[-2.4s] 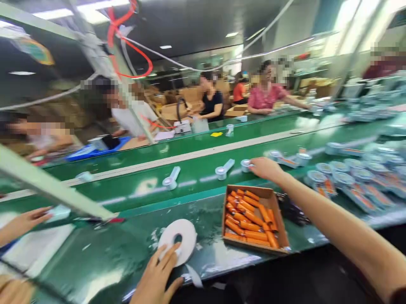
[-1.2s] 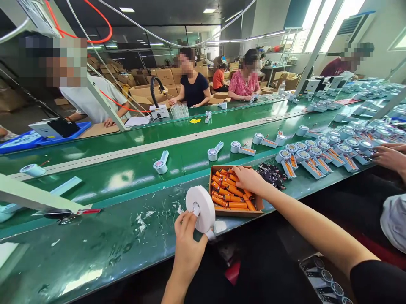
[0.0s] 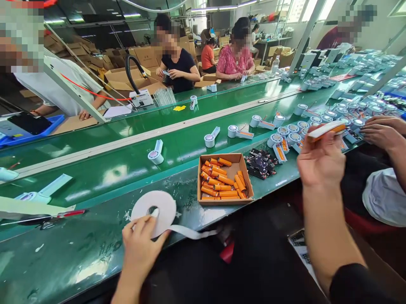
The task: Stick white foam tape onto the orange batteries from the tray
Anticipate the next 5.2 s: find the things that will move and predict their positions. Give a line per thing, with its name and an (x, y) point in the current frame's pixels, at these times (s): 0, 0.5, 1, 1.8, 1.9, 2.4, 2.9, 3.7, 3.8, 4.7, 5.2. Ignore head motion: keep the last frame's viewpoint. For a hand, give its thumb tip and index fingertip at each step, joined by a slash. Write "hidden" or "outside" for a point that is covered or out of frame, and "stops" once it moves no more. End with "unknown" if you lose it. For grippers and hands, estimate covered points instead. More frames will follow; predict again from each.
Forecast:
white foam tape roll: (154, 213) (141, 211) (141, 211) hidden hidden hidden (145, 226) (182, 203) (185, 204) (195, 199) (172, 203)
orange battery: (327, 130) (259, 178) (269, 159) (219, 138) (220, 138) hidden hidden hidden hidden hidden hidden
orange battery: hidden hidden hidden hidden hidden hidden hidden hidden hidden (222, 192) (260, 167)
light blue fan housing: (211, 137) (215, 125) (212, 147) (215, 139) (216, 138) (217, 140) (225, 136) (244, 127) stops
left hand: (170, 225)/(163, 217) (220, 136)/(215, 130) (209, 151)/(206, 150) (211, 144)/(210, 145) (212, 143)/(211, 144) (216, 136)/(215, 137) (154, 246)/(149, 229) (193, 221)/(185, 207) (194, 221)/(187, 207) (186, 219)/(198, 208) (190, 218)/(182, 211)
right hand: (316, 137)/(324, 131) (262, 183)/(263, 170) (269, 161)/(269, 149) (218, 143)/(215, 139) (219, 143)/(217, 138) (220, 148)/(219, 146) unknown

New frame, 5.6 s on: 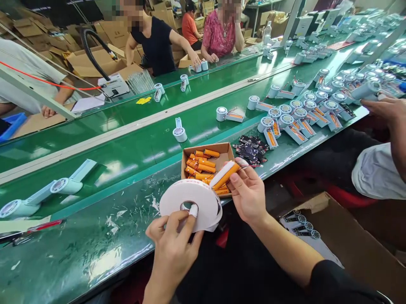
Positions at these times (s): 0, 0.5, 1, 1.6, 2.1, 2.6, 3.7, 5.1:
white foam tape roll: (190, 205) (141, 215) (122, 221) (122, 221) (122, 221) (122, 221) (137, 207) (163, 216)
orange battery: (225, 176) (303, 128) (297, 166) (271, 138) (202, 127) hidden (213, 123) (213, 123)
light blue fan housing: (180, 130) (180, 130) (180, 130) (199, 130) (199, 135) (197, 137) (219, 119) (219, 119)
left hand: (195, 225)/(196, 213) (160, 236)/(159, 224) (182, 144)/(174, 137) (194, 145)/(196, 143) (201, 135)/(200, 134) (202, 129)/(200, 128) (158, 223)/(149, 212) (170, 235)/(172, 222)
right hand: (233, 174)/(238, 159) (292, 137)/(311, 121) (294, 168)/(303, 155) (270, 147)/(278, 132) (207, 137)/(200, 129) (208, 144)/(206, 142) (209, 166)/(209, 161) (273, 134)/(281, 123)

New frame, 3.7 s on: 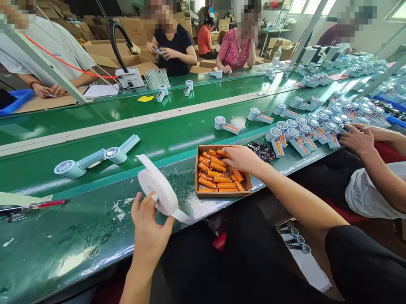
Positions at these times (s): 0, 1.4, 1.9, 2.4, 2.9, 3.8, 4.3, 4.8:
white foam tape roll: (159, 189) (182, 201) (158, 204) (158, 204) (158, 204) (144, 193) hidden hidden
orange battery: hidden (302, 127) (282, 156) (231, 147) (197, 142) (222, 124) stops
light blue fan housing: (121, 149) (121, 149) (121, 149) (190, 147) (187, 140) (216, 121) stops
left hand: (173, 209)/(166, 197) (181, 223)/(185, 211) (149, 151)/(143, 148) (190, 150)/(188, 152) (192, 138)/(191, 139) (164, 207)/(152, 196) unknown
right hand: (223, 163)/(223, 158) (295, 135)/(303, 127) (279, 162)/(288, 146) unknown

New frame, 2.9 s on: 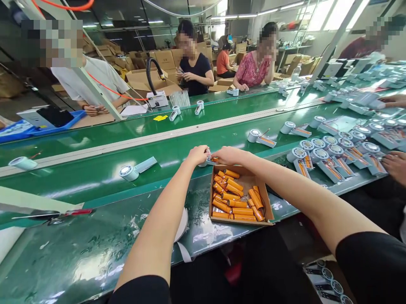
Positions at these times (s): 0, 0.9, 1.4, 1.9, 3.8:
white foam tape roll: (181, 224) (163, 213) hidden hidden (171, 220)
orange battery: (215, 159) (241, 144) stops
orange battery: hidden hidden hidden (237, 164) (260, 169)
light blue fan housing: (206, 159) (235, 140) stops
light blue fan housing: (137, 169) (137, 169) (137, 169) (137, 169) (198, 167)
left hand: (210, 155)/(209, 155) (180, 229)/(170, 217) unknown
right hand: (217, 163)/(213, 160) (217, 212)/(212, 197) (235, 193)/(232, 191) (236, 176)/(236, 171) (259, 174)/(262, 156)

